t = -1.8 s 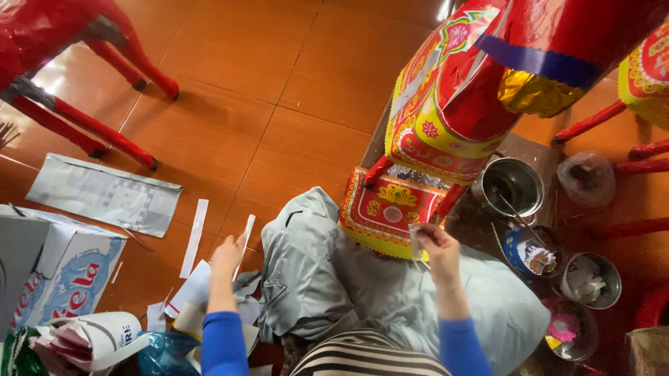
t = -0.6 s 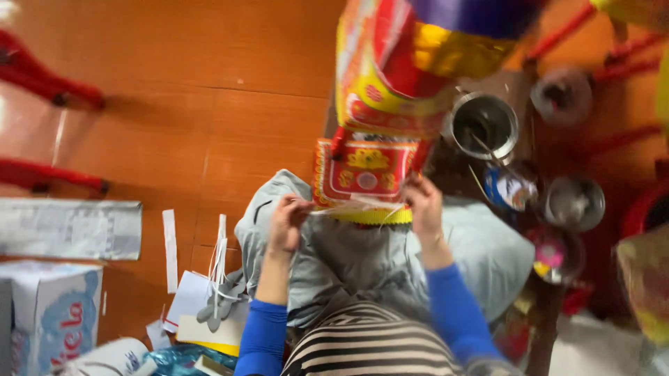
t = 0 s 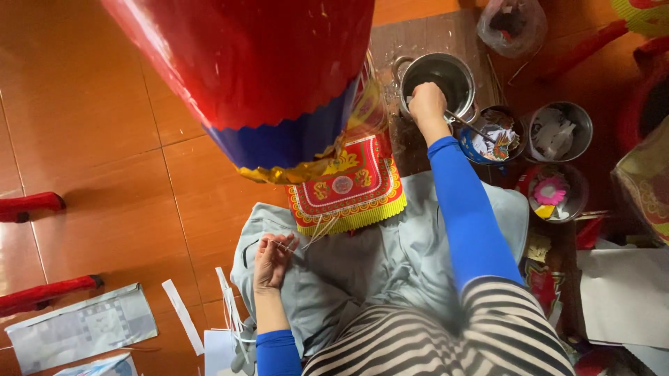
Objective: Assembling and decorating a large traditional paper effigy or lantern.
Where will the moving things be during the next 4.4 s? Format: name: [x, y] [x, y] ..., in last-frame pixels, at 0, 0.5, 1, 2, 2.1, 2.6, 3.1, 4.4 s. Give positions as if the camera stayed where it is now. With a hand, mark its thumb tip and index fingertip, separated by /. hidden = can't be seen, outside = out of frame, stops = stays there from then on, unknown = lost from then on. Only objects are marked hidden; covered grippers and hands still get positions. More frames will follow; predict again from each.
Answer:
white paper strip tassel: [311, 236] [313, 237] [342, 212] [335, 199] [334, 201] [280, 165] [253, 59] [281, 126]
white paper strip tassel: [410, 101] [413, 126] [342, 183] [353, 172] [342, 168] [378, 143] [346, 65] [341, 105]
left hand: [270, 240]/[272, 240] [279, 241]/[275, 223] [320, 208]/[324, 192] [316, 215]/[323, 201] [316, 215]/[322, 202] [251, 176]/[249, 149] [213, 96]/[178, 57] [195, 103]/[172, 51]
right hand: [415, 96]/[411, 93] [409, 120]/[405, 115] [335, 192]/[322, 189] [327, 212]/[312, 213] [326, 202]/[315, 201] [391, 153]/[379, 148] [320, 50]/[324, 34] [304, 43]/[314, 18]

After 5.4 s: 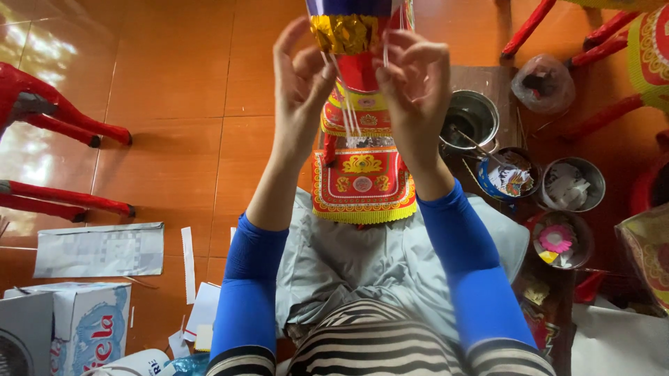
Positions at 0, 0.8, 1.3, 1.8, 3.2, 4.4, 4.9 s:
white paper strip tassel: [345, 102] [330, 39] stops
white paper strip tassel: [387, 52] [365, 89] stops
small paper eye cutout: hidden hidden hidden hidden [575, 237] [460, 210] hidden
small paper eye cutout: hidden hidden hidden hidden [575, 237] [462, 212] hidden
left hand: [326, 68]/[296, 19] [273, 11]/outside unknown
right hand: [387, 64]/[398, 52] [376, 203]/[374, 202] [384, 203]/[381, 200] [389, 202]/[387, 199] [546, 229]/[553, 219] [464, 213]/[461, 212] [541, 218]/[550, 216]

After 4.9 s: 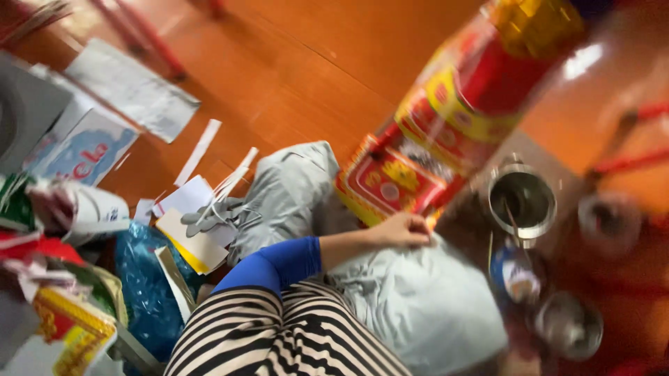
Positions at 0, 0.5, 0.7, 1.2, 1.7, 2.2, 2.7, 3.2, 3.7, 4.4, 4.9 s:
small paper eye cutout: hidden hidden hidden hidden [475, 214] [444, 217] [415, 219] [387, 222] [368, 168] [358, 165] [368, 175]
left hand: [429, 242]/[429, 243] [419, 252]/[417, 252] [421, 257]/[416, 257] [390, 235]/[392, 228] [307, 182]/[307, 179] [315, 184]/[316, 181] [314, 190]/[316, 185] [356, 206]/[358, 201] [355, 170]/[362, 166] [352, 167]/[360, 161] [366, 177]/[374, 175]

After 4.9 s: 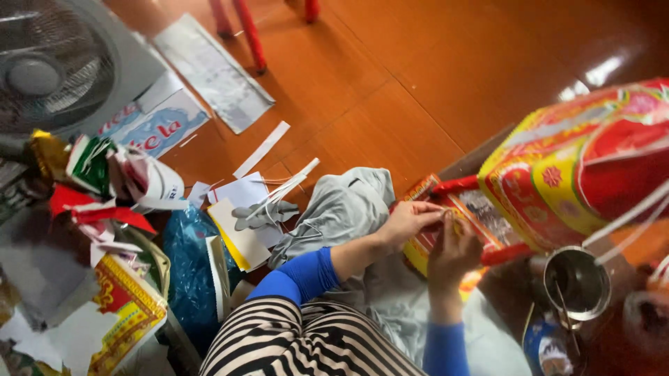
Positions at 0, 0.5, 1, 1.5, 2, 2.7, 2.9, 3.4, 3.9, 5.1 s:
small paper eye cutout: [443, 212] [444, 218] [429, 218] [613, 95] outside outside outside hidden hidden hidden
small paper eye cutout: [450, 216] [449, 223] [458, 247] outside outside outside outside hidden hidden hidden
left hand: [440, 213]/[447, 212] [443, 221]/[447, 220] [426, 221]/[431, 220] [591, 110]/[612, 86] [650, 103]/outside [627, 129]/outside [632, 125]/outside [615, 112]/[633, 67] [581, 177]/[604, 129] [386, 200]/[392, 195]
right hand: [442, 224]/[449, 211] [442, 231]/[446, 220] [457, 252]/[457, 243] outside outside outside outside outside [629, 187]/outside [537, 333]/[539, 337]

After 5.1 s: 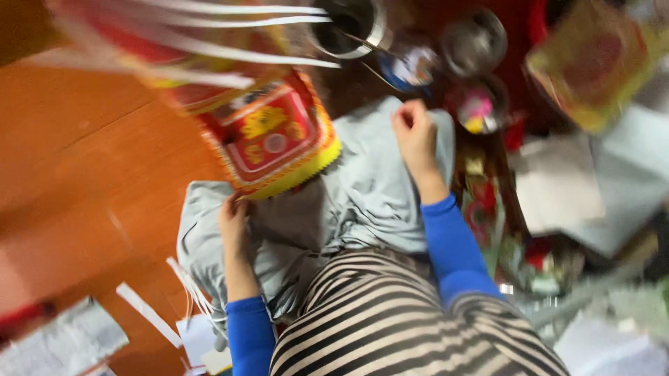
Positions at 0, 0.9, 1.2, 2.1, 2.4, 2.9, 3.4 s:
jagged white paper cutout: hidden [486, 50] [466, 44] [346, 125] [281, 174] [252, 177] [265, 183]
left hand: [245, 200]/[243, 190] [251, 207]/[251, 200] [253, 206]/[254, 200] [296, 173]/[295, 163] [283, 164]/[276, 157] [251, 172]/[245, 167] [262, 175]/[251, 166]
right hand: [395, 114]/[399, 113] [480, 51]/[479, 46] [468, 60]/[471, 58] [361, 135]/[349, 98] [298, 178]/[281, 146] [280, 160]/[277, 157] [368, 89]/[370, 67]

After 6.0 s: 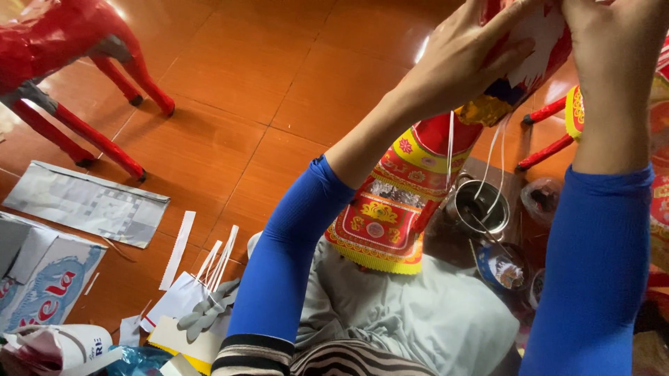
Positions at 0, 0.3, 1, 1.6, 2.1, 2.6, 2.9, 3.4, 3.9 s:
jagged white paper cutout: [538, 44] [530, 41] [529, 39] [536, 41] [529, 39] [524, 44] [538, 15] stops
left hand: [523, 50]/outside [518, 50]/[513, 10] [484, 39]/outside [487, 46]/outside [481, 44]/outside [470, 46]/outside [459, 66]/[481, 29] [446, 93]/[465, 45] [362, 138]/[358, 117]

